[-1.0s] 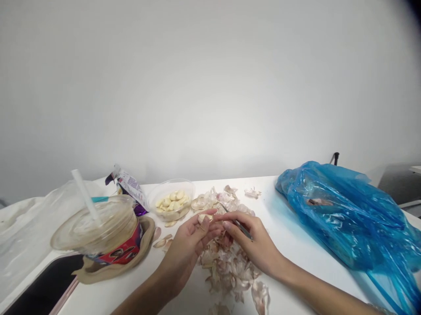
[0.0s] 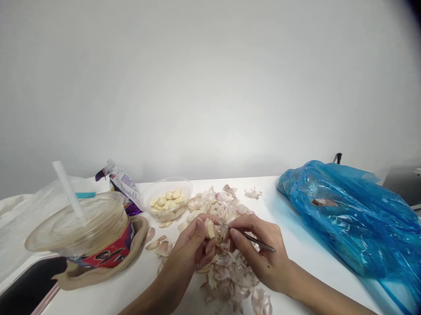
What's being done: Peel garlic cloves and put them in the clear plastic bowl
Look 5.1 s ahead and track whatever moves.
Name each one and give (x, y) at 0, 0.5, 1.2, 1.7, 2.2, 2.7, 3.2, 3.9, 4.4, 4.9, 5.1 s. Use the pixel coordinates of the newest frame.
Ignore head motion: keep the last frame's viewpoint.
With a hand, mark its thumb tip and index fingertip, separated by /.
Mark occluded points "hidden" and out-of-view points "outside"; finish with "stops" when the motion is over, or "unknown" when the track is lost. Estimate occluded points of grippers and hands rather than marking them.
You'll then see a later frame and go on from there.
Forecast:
garlic clove: (210, 228) (214, 224) (213, 225) (215, 230) (219, 234) (222, 237) (224, 239) (224, 240) (226, 242) (229, 250) (228, 251)
small thin metal knife: (249, 238) (248, 225) (246, 241) (247, 239) (248, 239) (254, 237) (257, 236) (257, 236) (255, 238) (252, 246) (253, 246)
left hand: (205, 219)/(217, 227) (213, 223)/(225, 231) (209, 220)/(218, 234) (211, 223)/(218, 239) (216, 226)/(222, 246) (219, 231)/(228, 245) (220, 233)/(231, 244) (222, 231)/(228, 256) (224, 234)/(230, 255) (227, 242)/(232, 256) (227, 241)/(233, 256)
right hand: (234, 235)/(227, 233) (235, 228)/(229, 221) (229, 245)/(220, 235) (231, 242)/(222, 233) (235, 239)/(224, 235) (239, 235)/(229, 233) (242, 232)/(232, 230) (242, 233)/(233, 230) (238, 237)/(230, 234) (235, 242)/(225, 239) (235, 243)/(224, 239)

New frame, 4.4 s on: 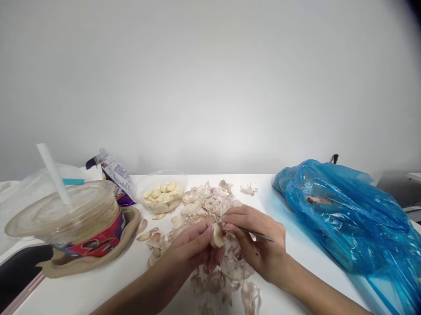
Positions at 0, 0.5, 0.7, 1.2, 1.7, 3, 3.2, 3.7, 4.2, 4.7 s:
garlic clove: (218, 235) (220, 243) (220, 244) (218, 239) (217, 240) (221, 251) (220, 247) (218, 238) (219, 240) (218, 234)
small thin metal knife: (247, 231) (244, 239) (244, 239) (245, 238) (244, 239) (242, 248) (243, 247) (245, 245) (248, 244) (250, 247)
left hand: (216, 227)/(221, 248) (218, 235)/(223, 249) (219, 234)/(224, 249) (218, 228)/(223, 245) (217, 228)/(224, 245) (223, 242)/(229, 262) (224, 242)/(225, 261) (219, 235)/(224, 244) (218, 235)/(226, 239) (215, 229)/(225, 242)
right hand: (230, 230)/(222, 226) (226, 235)/(216, 232) (226, 236)/(215, 231) (227, 235)/(217, 229) (226, 236)/(217, 228) (222, 245)/(211, 239) (222, 243)/(214, 237) (224, 240)/(216, 235) (226, 240)/(218, 232) (228, 238)/(218, 230)

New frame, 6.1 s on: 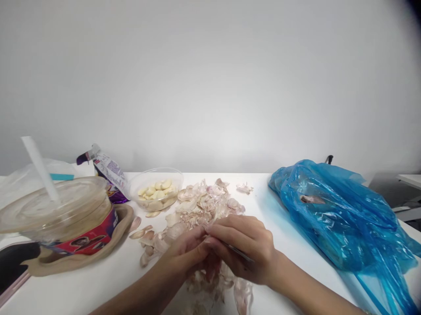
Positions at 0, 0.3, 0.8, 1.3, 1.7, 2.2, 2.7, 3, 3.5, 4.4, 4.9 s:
garlic clove: hidden hidden hidden hidden hidden hidden hidden hidden hidden (210, 232) (201, 220)
small thin metal knife: (234, 249) (233, 249) (233, 250) (231, 250) (228, 255) (229, 256) (230, 255) (230, 255) (230, 256) (245, 241) (244, 234)
left hand: (216, 241)/(218, 258) (219, 243)/(218, 260) (217, 242)/(219, 267) (216, 245)/(220, 261) (217, 251)/(223, 260) (217, 249)/(219, 267) (220, 249)/(217, 275) (219, 251)/(219, 273) (223, 251)/(220, 278) (214, 231)/(219, 214) (208, 223)/(203, 212)
right hand: (212, 245)/(205, 239) (213, 244)/(204, 239) (213, 245)/(204, 240) (211, 245)/(205, 242) (209, 250)/(203, 249) (210, 250)/(205, 250) (210, 251)/(205, 249) (211, 251)/(204, 249) (210, 253)/(203, 249) (222, 233)/(216, 227) (225, 228)/(217, 224)

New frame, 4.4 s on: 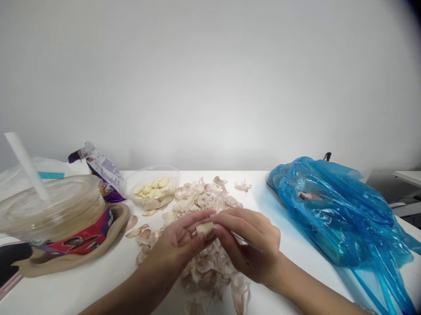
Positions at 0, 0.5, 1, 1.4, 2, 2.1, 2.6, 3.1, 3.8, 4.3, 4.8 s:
garlic clove: (206, 230) (197, 218) (199, 221) (199, 224) (200, 226) (200, 225) (192, 217) (198, 218) (199, 221) (203, 226) (194, 216)
small thin metal knife: (241, 239) (240, 232) (238, 231) (239, 233) (237, 229) (236, 232) (233, 222) (230, 228) (233, 221) (231, 224) (228, 219)
left hand: (210, 230)/(216, 212) (204, 221)/(199, 210) (205, 224)/(198, 221) (202, 227)/(193, 229) (205, 229)/(202, 215) (204, 227)/(205, 212) (197, 219)/(194, 208) (200, 220)/(199, 211) (201, 222)/(202, 204) (211, 229)/(210, 215) (197, 218)/(197, 209)
right hand: (218, 232)/(211, 226) (221, 227)/(212, 222) (219, 229)/(210, 225) (219, 229)/(212, 230) (222, 230)/(212, 212) (221, 232)/(212, 213) (220, 224)/(210, 211) (215, 228)/(207, 224) (221, 221)/(213, 208) (219, 224)/(210, 210) (220, 220)/(211, 209)

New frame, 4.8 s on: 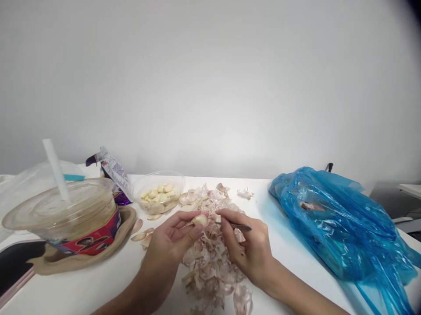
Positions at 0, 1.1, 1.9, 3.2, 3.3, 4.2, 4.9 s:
small thin metal knife: (234, 225) (232, 232) (231, 238) (234, 235) (235, 236) (232, 231) (235, 243)
left hand: (203, 223)/(203, 214) (208, 229)/(202, 217) (206, 231)/(203, 219) (208, 237)/(205, 223) (208, 236)/(206, 223) (209, 231)/(204, 221) (209, 232)/(204, 214)
right hand: (225, 226)/(217, 214) (219, 235)/(213, 228) (217, 240)/(208, 230) (221, 237)/(211, 232) (222, 237)/(212, 233) (223, 232)/(215, 234) (217, 244)/(210, 241)

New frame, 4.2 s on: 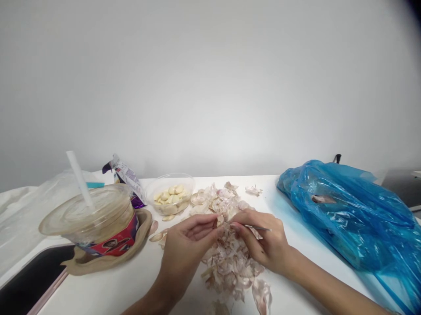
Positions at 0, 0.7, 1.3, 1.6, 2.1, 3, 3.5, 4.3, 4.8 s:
small thin metal knife: (247, 227) (251, 238) (260, 225) (260, 221) (259, 222) (248, 226) stops
left hand: (224, 227)/(218, 218) (224, 229)/(217, 212) (218, 221)/(215, 208) (224, 225)/(223, 212) (226, 232)/(224, 213) (223, 227)/(220, 212) (223, 226)/(222, 216) (218, 222)/(217, 215) (217, 225)/(221, 217)
right hand: (238, 228)/(231, 230) (234, 239)/(227, 237) (245, 221)/(239, 225) (247, 220)/(240, 223) (254, 223)/(238, 220) (241, 227)/(232, 226) (239, 226)/(240, 235) (249, 208)/(234, 203) (229, 224)/(220, 216)

